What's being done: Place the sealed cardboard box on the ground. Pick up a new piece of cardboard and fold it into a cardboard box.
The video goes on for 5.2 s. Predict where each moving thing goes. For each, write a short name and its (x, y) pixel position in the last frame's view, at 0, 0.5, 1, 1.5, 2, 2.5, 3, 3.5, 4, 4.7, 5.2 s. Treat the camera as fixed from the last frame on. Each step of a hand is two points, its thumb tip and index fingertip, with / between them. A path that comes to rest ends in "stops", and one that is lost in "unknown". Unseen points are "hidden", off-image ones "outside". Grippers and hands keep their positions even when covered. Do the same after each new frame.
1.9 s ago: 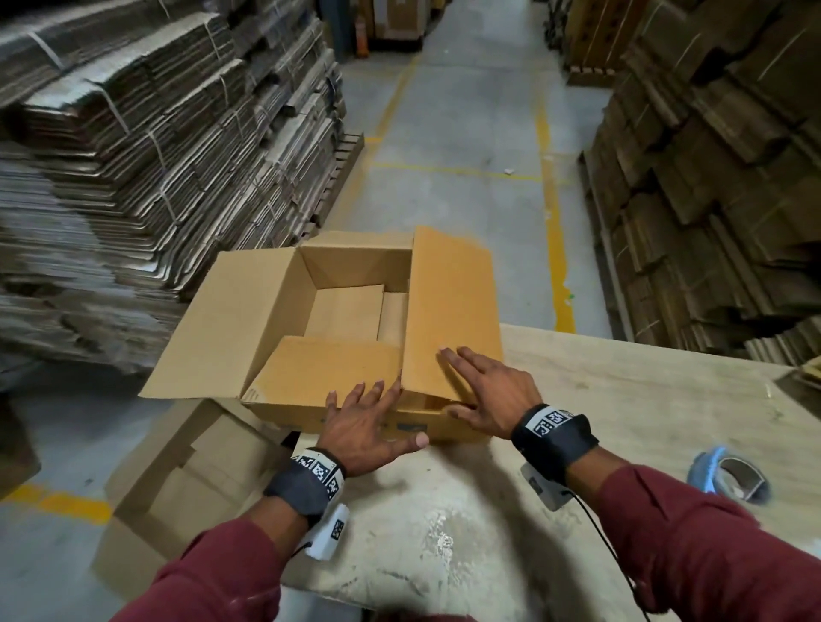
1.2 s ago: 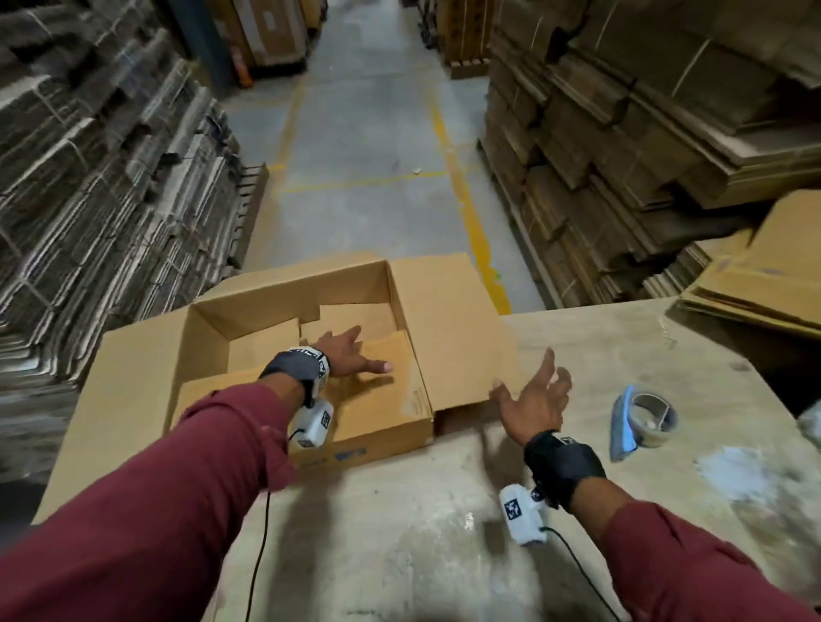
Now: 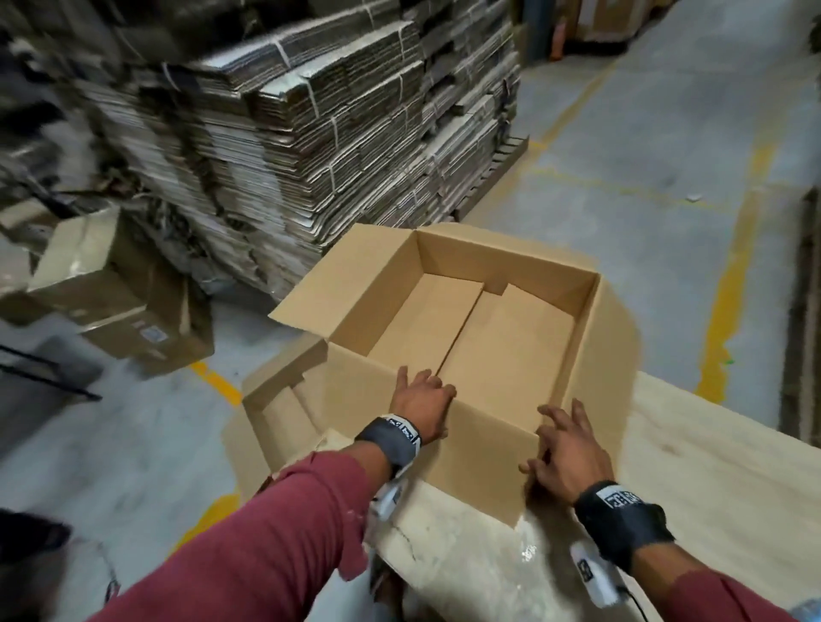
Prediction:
open brown cardboard box: (464, 346) (228, 252) (217, 297) (191, 332) (249, 358) (217, 414) stops
left hand: (447, 434)/(451, 391) (326, 336)/(316, 323) (223, 378)/(228, 374) (231, 405)/(234, 404) (269, 419)/(267, 413) (290, 356)/(290, 355) (531, 414)/(533, 409) outside outside outside outside/(736, 424)
right hand: (522, 464)/(533, 451) (391, 334)/(393, 316) (266, 377)/(276, 376) (283, 363)/(283, 365) (325, 388)/(325, 390) (303, 350)/(307, 347) (601, 489)/(610, 485) outside outside outside outside

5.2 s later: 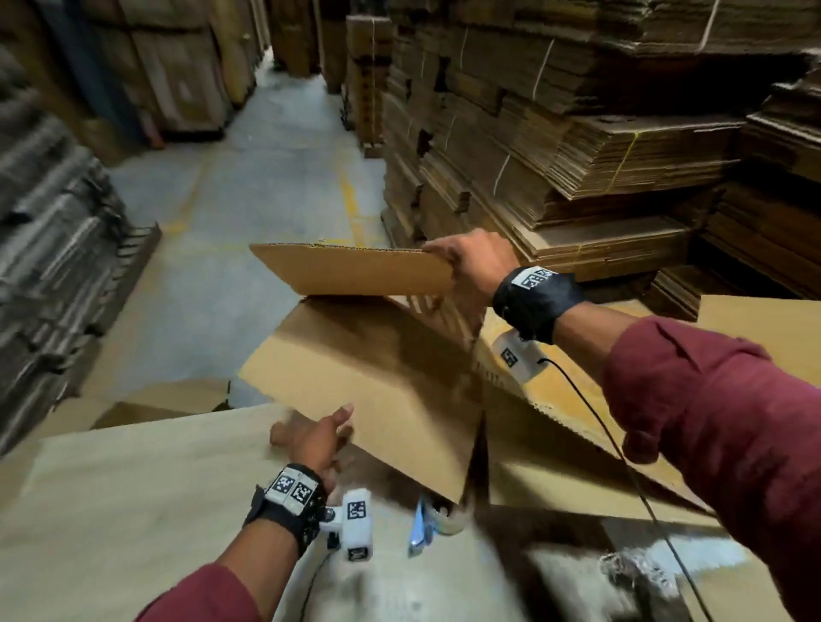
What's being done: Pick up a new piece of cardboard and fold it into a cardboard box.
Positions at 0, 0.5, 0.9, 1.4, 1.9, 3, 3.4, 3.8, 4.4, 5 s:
orange-brown printed Flipkart cardboard box: (468, 372) (114, 342) outside outside outside (54, 521) outside outside outside outside
left hand: (353, 412)/(305, 414) outside outside (1, 479)/outside outside outside/(61, 360) (17, 483)/(87, 396) (110, 621)/(91, 552) outside outside
right hand: (456, 270)/(422, 243) (163, 123)/(100, 61) (8, 90)/outside (36, 73)/(23, 39) (106, 88)/(85, 41) (273, 245)/(256, 229) (216, 249)/(201, 240) (201, 492)/(126, 507) (229, 621)/outside outside

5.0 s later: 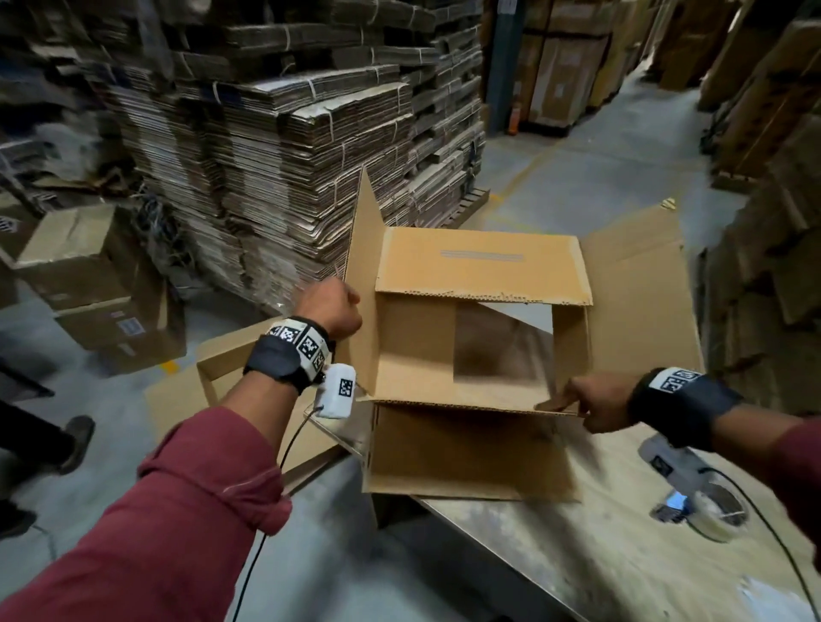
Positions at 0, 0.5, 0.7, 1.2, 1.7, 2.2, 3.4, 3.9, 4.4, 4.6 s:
orange-brown printed Flipkart cardboard box: (475, 353) (491, 332) (483, 326) (441, 290) (454, 301) (467, 321) (475, 317) (465, 339) (468, 304) (471, 314)
left hand: (349, 313)/(359, 293) (353, 302)/(362, 283) (333, 291)/(351, 276) (320, 264)/(346, 258) (389, 274)/(390, 224) (457, 310)/(457, 281) (499, 217)/(490, 209) (472, 308)/(464, 303) (479, 253)/(471, 245) (500, 237)/(494, 228)
right hand: (593, 413)/(544, 412) (476, 305)/(450, 253) (454, 300)/(418, 240) (457, 207)/(445, 205) (473, 224)/(463, 212) (492, 260)/(493, 240) (505, 323)/(514, 311) (505, 388)/(490, 360) (520, 302)/(502, 302) (520, 305)/(511, 300)

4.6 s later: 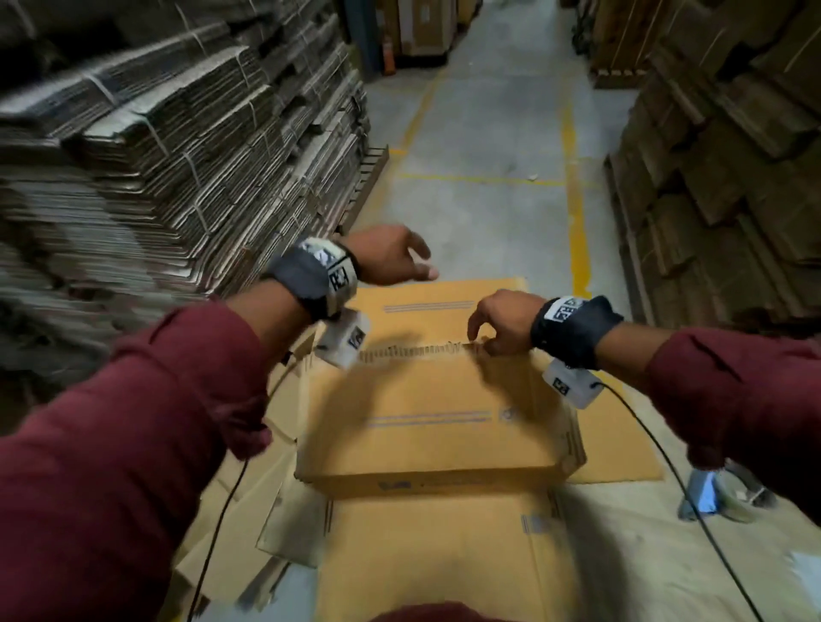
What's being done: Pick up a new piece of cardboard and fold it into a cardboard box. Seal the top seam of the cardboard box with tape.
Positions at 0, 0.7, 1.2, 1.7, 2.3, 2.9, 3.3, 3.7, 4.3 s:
orange-brown printed Flipkart cardboard box: (430, 385) (443, 401) (460, 389) (469, 394) (502, 421) (474, 419) stops
blue tape dispenser with clear tape: (718, 492) (718, 492) (754, 481) (820, 469) (610, 368) (371, 353) (342, 356) (336, 362) (336, 379)
left hand: (438, 274)/(424, 255) (480, 425)/(461, 382) (538, 421)/(509, 374) (543, 419)/(514, 377) (497, 426)/(470, 373) (334, 311)/(388, 331) (281, 334)/(365, 344) (299, 343)/(363, 359) (295, 354)/(359, 374)
right hand: (486, 346)/(471, 338) (560, 420)/(583, 407) (741, 476)/(693, 452) (788, 455)/(752, 444) (611, 374)/(597, 352) (433, 378)/(430, 340) (412, 394)/(411, 341) (409, 400)/(407, 349) (412, 408)/(411, 357)

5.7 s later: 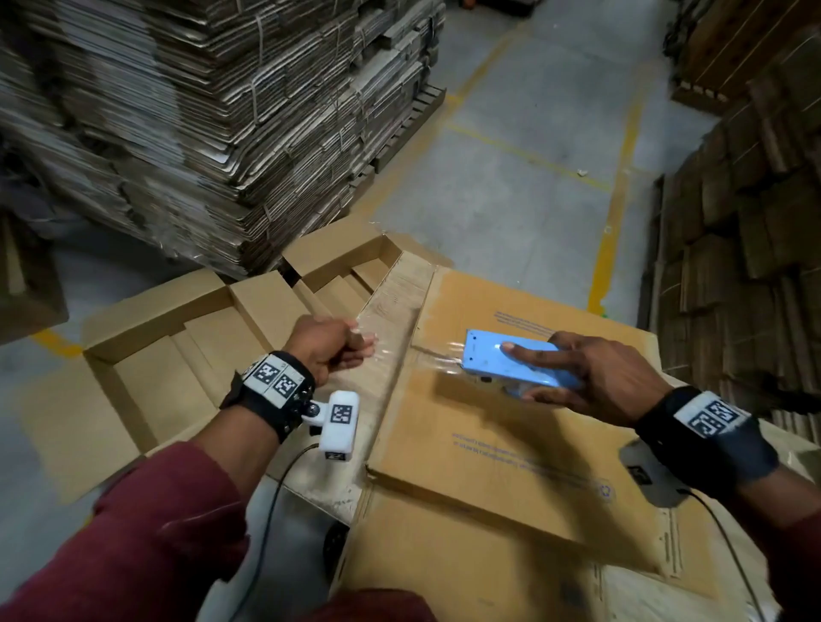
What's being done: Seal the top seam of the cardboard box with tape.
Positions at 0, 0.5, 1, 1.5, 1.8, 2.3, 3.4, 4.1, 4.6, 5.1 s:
orange-brown printed Flipkart cardboard box: (520, 410) (520, 410) (520, 410) (520, 410) (513, 399) (506, 399) (521, 404) (537, 405) (554, 403) (563, 404)
blue tape dispenser with clear tape: (516, 363) (505, 370) (488, 370) (481, 370) (481, 370) (482, 369) (485, 367) (601, 387) (590, 399) (594, 398)
left hand: (365, 343)/(362, 330) (405, 329)/(388, 320) (402, 342)/(385, 334) (407, 342)/(376, 357) (378, 363)/(385, 370) (383, 290)/(417, 319) (472, 377)/(456, 317) (457, 425)/(449, 346) (502, 427)/(466, 351) (538, 424)/(499, 359)
right hand: (523, 392)/(502, 342) (511, 392)/(496, 350) (490, 386)/(476, 352) (487, 382)/(469, 350) (488, 385)/(472, 352) (488, 383)/(471, 353) (490, 380)/(472, 356) (610, 401)/(569, 371) (599, 409)/(571, 387) (608, 406)/(579, 389)

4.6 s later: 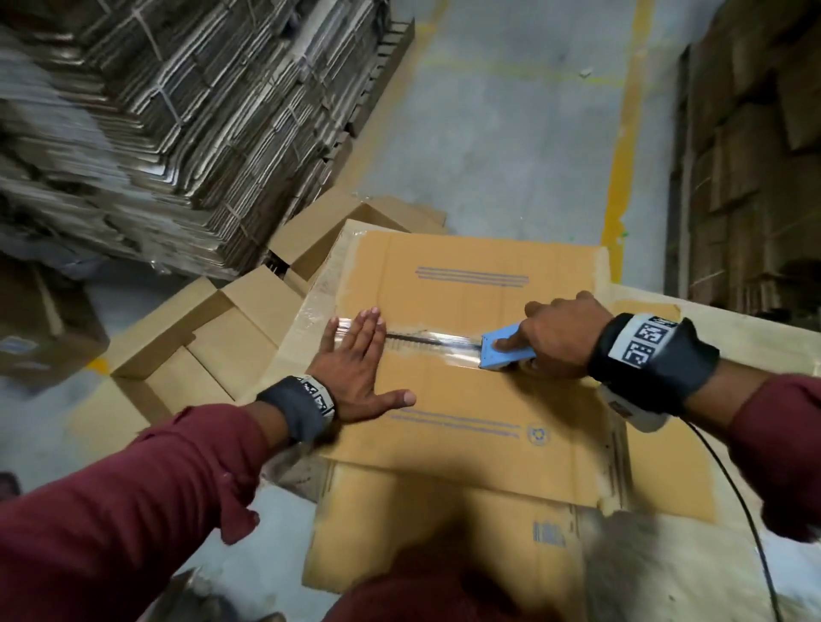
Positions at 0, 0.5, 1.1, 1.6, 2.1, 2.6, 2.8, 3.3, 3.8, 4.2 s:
orange-brown printed Flipkart cardboard box: (468, 359) (474, 357) (473, 356) (473, 355) (487, 350) (467, 347) (462, 345) (473, 348) (492, 343) (497, 338)
blue tape dispenser with clear tape: (508, 348) (515, 346) (514, 342) (572, 335) (649, 345) (645, 342) (659, 343) (736, 344) (710, 368) (689, 384)
left hand: (414, 394)/(382, 320) (457, 383)/(422, 321) (496, 405)/(461, 327) (493, 405)/(461, 326) (509, 396)/(464, 320) (682, 419)/(586, 334) (658, 396)/(582, 333) (638, 396)/(584, 336) (668, 407)/(649, 333) (684, 416)/(642, 347)
right hand: (515, 358)/(490, 339) (527, 353)/(500, 338) (525, 354)/(497, 332) (589, 340)/(548, 316) (659, 363)/(624, 332) (659, 367)/(622, 333) (672, 369)/(634, 336) (746, 360)/(707, 329) (734, 389)/(695, 361) (735, 391)/(684, 372)

